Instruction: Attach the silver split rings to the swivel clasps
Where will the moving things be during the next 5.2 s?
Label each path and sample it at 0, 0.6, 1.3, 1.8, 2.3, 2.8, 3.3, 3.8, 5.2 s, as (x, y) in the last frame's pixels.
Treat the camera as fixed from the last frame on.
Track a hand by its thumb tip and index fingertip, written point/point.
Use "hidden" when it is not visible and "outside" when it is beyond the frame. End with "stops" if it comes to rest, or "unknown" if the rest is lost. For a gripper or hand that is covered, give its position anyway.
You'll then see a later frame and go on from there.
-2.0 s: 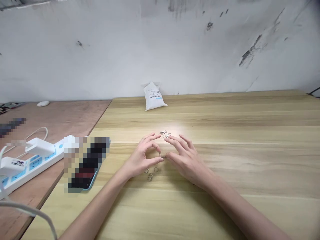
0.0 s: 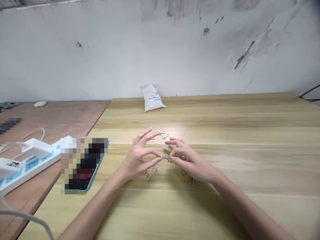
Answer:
silver swivel clasp: (169, 159) (168, 144) (168, 144) (168, 144) (168, 144) hidden hidden hidden hidden
silver split ring: (163, 157) (164, 141) (164, 141) (164, 141) hidden hidden hidden hidden hidden
silver swivel clasp: (183, 157) (183, 157) (178, 155) (172, 155) (168, 156) (165, 157) (164, 157) (164, 157) (164, 153)
silver split ring: (154, 170) (154, 170) (159, 158) (160, 157) (161, 155) (161, 157) (160, 157) (161, 156) (161, 153)
left hand: (158, 156)/(159, 159) (156, 168)/(155, 167) (158, 156)/(157, 159) (158, 155)/(159, 156) (157, 154)/(156, 156) (158, 155)/(158, 157) (158, 154)/(157, 157) (157, 155)/(158, 158) (159, 152)/(160, 154)
right hand: (170, 158)/(172, 165) (181, 140)/(177, 141) (183, 152)/(185, 159) (172, 151)/(171, 156) (168, 154)/(171, 158) (169, 154)/(169, 157) (170, 155)/(170, 158) (170, 155)/(170, 158) (166, 154)/(164, 155)

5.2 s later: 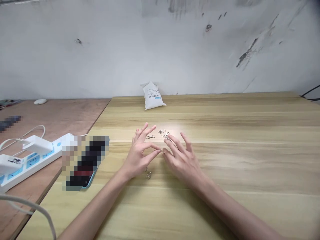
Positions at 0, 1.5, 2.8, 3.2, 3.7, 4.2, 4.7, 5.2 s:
silver swivel clasp: (164, 151) (168, 152) (167, 150) (167, 153) (166, 154) (167, 152) (168, 152) (170, 140)
silver split ring: (162, 151) (161, 151) (162, 150) (163, 156) (164, 154) (164, 152) (161, 149) (166, 140)
left hand: (159, 150)/(160, 152) (156, 151)/(157, 153) (159, 151)/(160, 154) (160, 156)/(163, 155) (162, 154)/(164, 156) (160, 152)/(162, 153) (157, 147)/(159, 149) (146, 161)/(145, 161)
right hand: (166, 152)/(164, 153) (171, 150)/(165, 150) (172, 149)/(167, 151) (173, 149)/(170, 152) (170, 152)/(167, 155) (173, 150)/(169, 152) (170, 152)/(165, 152) (177, 147)/(176, 149)

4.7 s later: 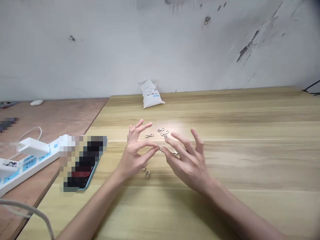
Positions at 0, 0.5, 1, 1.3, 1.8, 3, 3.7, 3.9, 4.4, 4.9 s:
silver swivel clasp: (167, 151) (170, 139) (170, 139) (170, 139) (170, 139) hidden hidden hidden hidden hidden
silver split ring: (161, 149) (165, 139) (165, 139) (165, 139) (165, 139) hidden hidden hidden hidden hidden
silver swivel clasp: hidden (174, 154) (173, 154) (173, 150) (169, 148) (164, 149) (165, 148) (165, 149) (165, 150) (165, 151)
silver split ring: hidden (145, 163) (152, 160) (154, 159) (158, 153) (160, 149) (161, 149) (161, 148) (161, 150) (162, 151)
left hand: (156, 147)/(158, 149) (146, 161)/(144, 161) (152, 158)/(151, 161) (153, 158)/(152, 161) (157, 155)/(157, 156) (158, 150)/(158, 152) (158, 149)/(160, 151) stops
right hand: (170, 151)/(165, 151) (177, 145)/(176, 148) (178, 151)/(180, 158) (179, 148)/(181, 155) (174, 149)/(173, 153) (168, 151)/(166, 154) stops

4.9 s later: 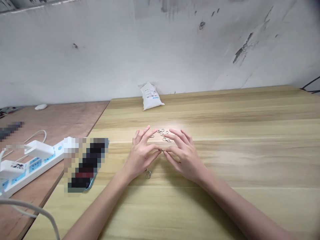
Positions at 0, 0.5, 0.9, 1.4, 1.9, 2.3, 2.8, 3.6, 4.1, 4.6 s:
silver swivel clasp: (165, 151) (165, 151) (164, 151) (164, 150) (164, 151) (166, 154) (166, 143) (167, 140) (167, 140) hidden
silver split ring: (162, 151) (161, 151) (160, 150) (161, 151) (160, 152) (163, 156) (163, 144) hidden hidden hidden
silver swivel clasp: hidden hidden hidden hidden hidden hidden hidden (174, 168) (164, 161) (167, 161)
silver split ring: (144, 169) (144, 169) (144, 169) (144, 169) (144, 169) (144, 169) (144, 169) (156, 165) (161, 159) (159, 158)
left hand: (158, 150)/(161, 150) (157, 150)/(160, 151) (156, 149)/(160, 151) (158, 151)/(159, 154) (157, 150)/(156, 154) (160, 160)/(160, 163) (146, 160)/(146, 157) (154, 166)/(154, 166) (159, 161)/(162, 163) (156, 158)/(159, 160)
right hand: (167, 152)/(165, 154) (168, 151)/(166, 154) (168, 151)/(165, 156) (169, 150)/(167, 156) (166, 151)/(162, 155) (168, 153)/(168, 159) (171, 145)/(169, 147) (185, 167)/(185, 171) (172, 166)/(169, 167) (174, 161)/(173, 162)

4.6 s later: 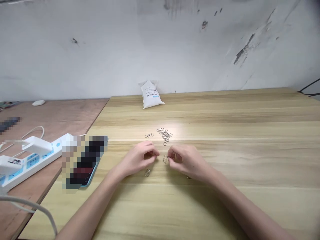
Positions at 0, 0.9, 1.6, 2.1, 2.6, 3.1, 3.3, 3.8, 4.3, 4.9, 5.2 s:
silver swivel clasp: (166, 159) (173, 149) (168, 153) (167, 153) (167, 150) (167, 153) (166, 151) (166, 148) (166, 155) (173, 134) (173, 134)
silver split ring: (158, 156) (165, 156) (164, 152) (162, 152) (164, 151) (165, 153) (165, 151) (164, 148) (164, 155) hidden hidden
left hand: (155, 156)/(158, 157) (163, 156)/(165, 157) (163, 152)/(164, 154) (160, 151)/(161, 152) (161, 152)/(160, 155) (164, 153)/(163, 156) (165, 152)/(164, 155) (162, 148)/(161, 149) (162, 155)/(162, 157) (162, 149)/(163, 148) (158, 146)/(158, 150)
right hand: (173, 159)/(172, 160) (178, 151)/(175, 151) (168, 154)/(165, 155) (169, 152)/(169, 154) (170, 148)/(170, 150) (164, 153)/(166, 154) (165, 152)/(165, 153) (167, 150)/(165, 152) (168, 156)/(165, 159) (184, 137)/(181, 135) (196, 153)/(192, 155)

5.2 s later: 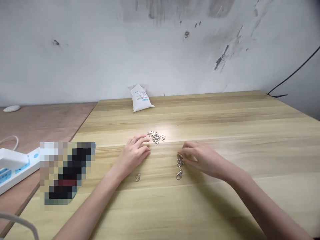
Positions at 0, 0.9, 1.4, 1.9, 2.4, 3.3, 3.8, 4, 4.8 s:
silver swivel clasp: (179, 161) (168, 159) (167, 155) (166, 155) (162, 151) (157, 151) stops
silver split ring: hidden hidden (146, 149) (148, 147) (148, 148) (153, 151) stops
right hand: (185, 154)/(182, 156) (174, 154)/(177, 160) (173, 148)/(175, 153) (170, 148)/(173, 154) (166, 151)/(166, 155) (161, 151)/(162, 154) (161, 149)/(161, 151) (161, 150)/(161, 151) (157, 155)/(156, 151)

